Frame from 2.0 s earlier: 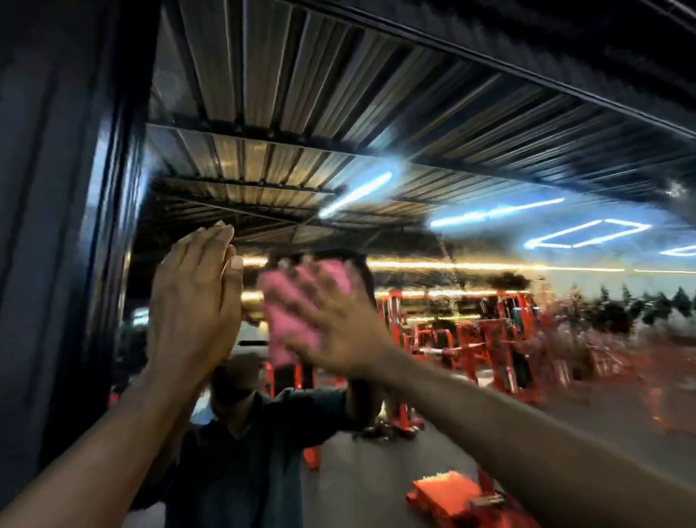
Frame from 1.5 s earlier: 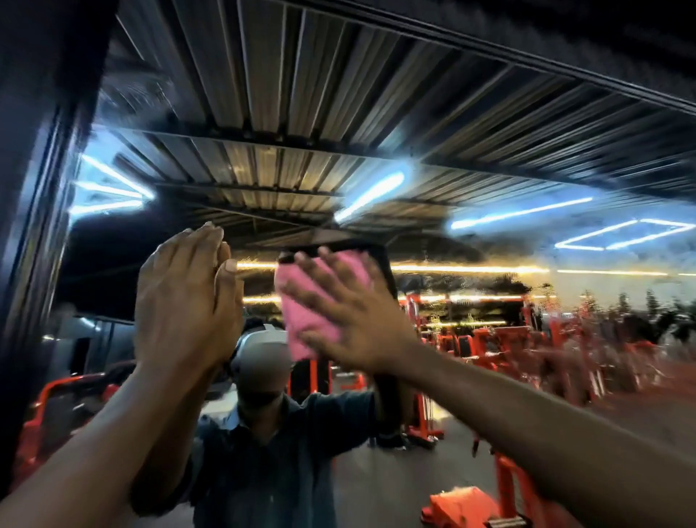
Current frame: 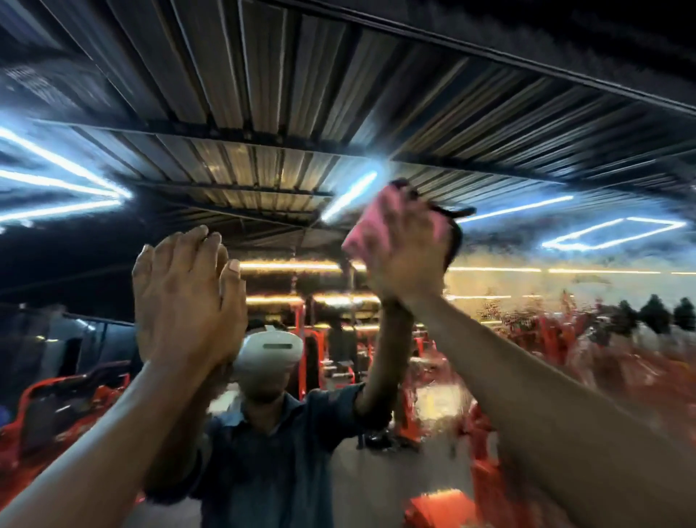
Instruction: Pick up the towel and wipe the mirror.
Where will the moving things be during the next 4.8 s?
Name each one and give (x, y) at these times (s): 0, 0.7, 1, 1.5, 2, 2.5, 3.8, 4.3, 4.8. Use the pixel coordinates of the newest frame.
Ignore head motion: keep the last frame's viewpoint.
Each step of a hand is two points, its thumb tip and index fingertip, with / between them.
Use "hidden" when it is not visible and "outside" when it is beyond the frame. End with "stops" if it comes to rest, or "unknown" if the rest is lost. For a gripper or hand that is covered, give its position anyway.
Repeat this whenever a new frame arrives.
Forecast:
pink towel with black trim: (399, 228) (398, 282) (477, 239) (552, 248) (571, 244) (594, 257) (627, 273) (686, 276) outside
left hand: (228, 264)/(209, 241) (265, 260)/(247, 237) (332, 252)/(314, 230) (435, 282)/(415, 255) (445, 289)/(423, 260) (455, 286)/(435, 258) (490, 291)/(473, 264) (514, 293)/(504, 262) (612, 296)/(575, 278)
right hand: (370, 233)/(392, 200) (365, 296)/(378, 246) (447, 239)/(473, 203) (527, 244)/(543, 216) (550, 240)/(568, 213) (569, 250)/(592, 224) (610, 285)/(608, 244) (672, 271)/(678, 247) outside

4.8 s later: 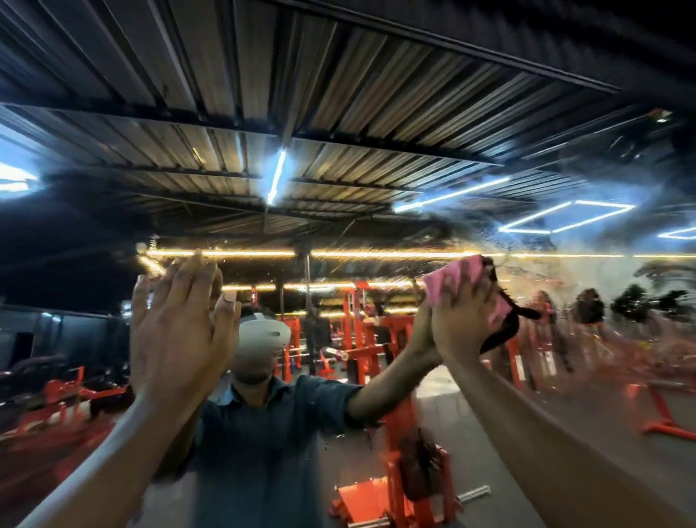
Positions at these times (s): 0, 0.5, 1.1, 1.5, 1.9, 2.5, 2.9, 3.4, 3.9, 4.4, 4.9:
pink towel with black trim: (471, 299) (474, 235) (544, 316) outside outside outside outside outside outside outside outside
left hand: (222, 293)/(205, 268) (357, 291)/(340, 269) (458, 298)/(437, 273) (631, 366)/(611, 338) outside outside outside outside outside outside outside
right hand: (447, 286)/(466, 273) (453, 223)/(472, 203) (560, 298)/(549, 287) outside outside outside outside outside outside outside outside

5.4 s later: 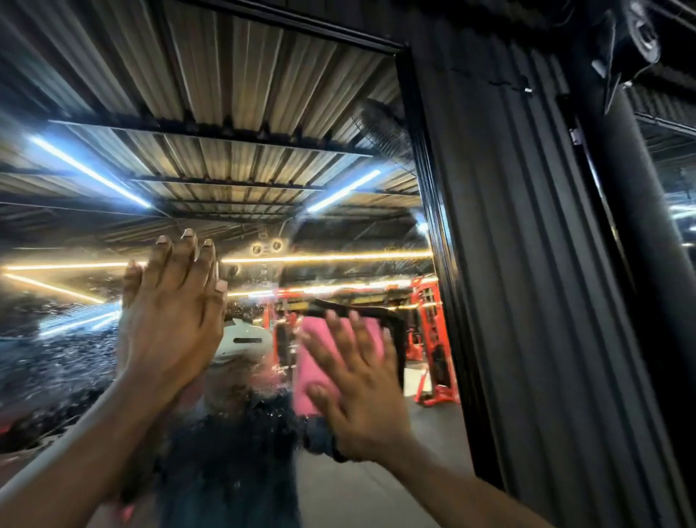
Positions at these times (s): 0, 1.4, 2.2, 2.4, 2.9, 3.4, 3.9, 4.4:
pink towel with black trim: (344, 360) (273, 380) (321, 275) (180, 273) (219, 214) (257, 312) (37, 437) (29, 361)
left hand: (218, 285)/(202, 248) (116, 294)/(103, 247) (88, 298)/(94, 247) (31, 304)/(36, 253) (8, 312)/(8, 256) outside outside outside
right hand: (315, 381)/(314, 327) (241, 400)/(250, 340) (289, 264)/(321, 236) (137, 286)/(159, 230) (170, 211)/(216, 173) (222, 315)/(246, 263) outside outside

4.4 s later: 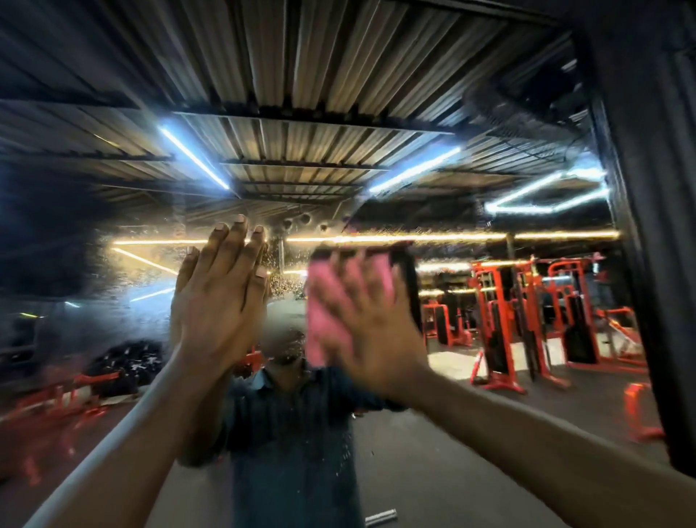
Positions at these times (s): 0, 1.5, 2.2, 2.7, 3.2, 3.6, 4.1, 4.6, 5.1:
pink towel with black trim: (355, 305) (223, 426) (174, 464) (216, 271) (228, 188) (14, 428) (56, 376) (101, 203) outside
left hand: (255, 270)/(249, 225) (107, 288)/(99, 241) (96, 290)/(101, 241) (98, 291)/(104, 244) outside outside outside outside outside
right hand: (325, 326)/(324, 269) (198, 486)/(164, 429) (156, 522)/(115, 475) (172, 296)/(176, 234) (181, 190)/(210, 140) outside (17, 410)/(3, 338) (37, 201)/(75, 147) outside

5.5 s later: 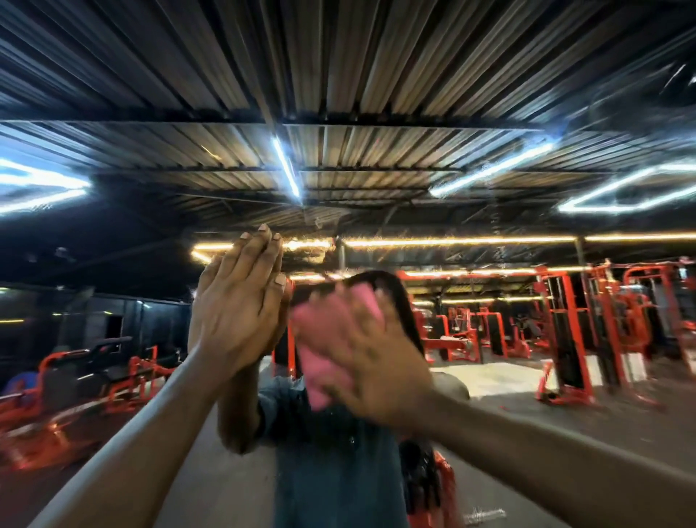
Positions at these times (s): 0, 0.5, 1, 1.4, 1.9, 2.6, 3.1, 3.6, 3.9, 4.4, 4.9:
pink towel with black trim: (344, 337) (338, 214) (334, 188) (185, 384) (99, 376) (31, 386) outside outside outside outside outside
left hand: (276, 277)/(271, 237) (162, 293)/(149, 246) (160, 300)/(151, 248) (124, 289)/(137, 246) outside outside outside outside outside outside outside
right hand: (319, 363)/(305, 308) (299, 222)/(316, 173) (295, 190)/(314, 146) (165, 423)/(138, 370) (69, 411)/(47, 343) (2, 436)/outside outside outside outside outside outside

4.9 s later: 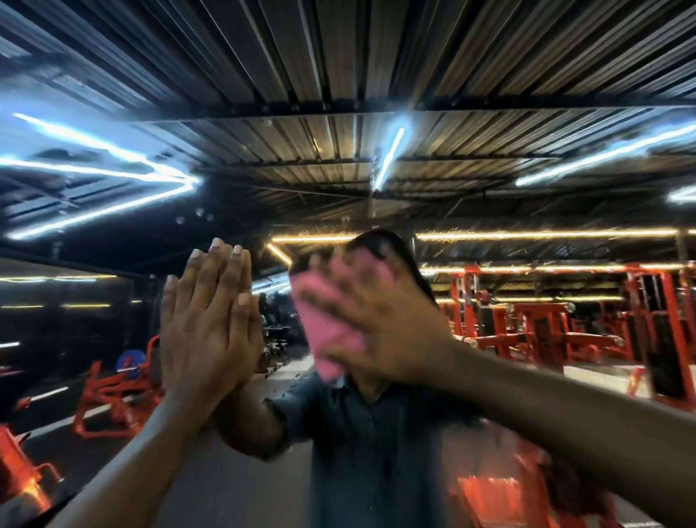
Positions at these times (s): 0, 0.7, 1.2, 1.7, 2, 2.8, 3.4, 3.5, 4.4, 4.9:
pink towel with black trim: (348, 305) (301, 223) (213, 324) (181, 349) (256, 204) (65, 219) (60, 205) (4, 243) outside outside
left hand: (238, 293)/(229, 247) (146, 275)/(131, 227) (131, 275)/(129, 226) (82, 280)/(76, 230) (81, 280)/(79, 231) outside outside outside outside outside
right hand: (321, 340)/(304, 273) (257, 241)/(281, 184) (190, 358)/(175, 301) (147, 380)/(146, 316) (213, 208)/(245, 160) (18, 232)/(50, 180) (16, 209)/(47, 160) outside outside outside

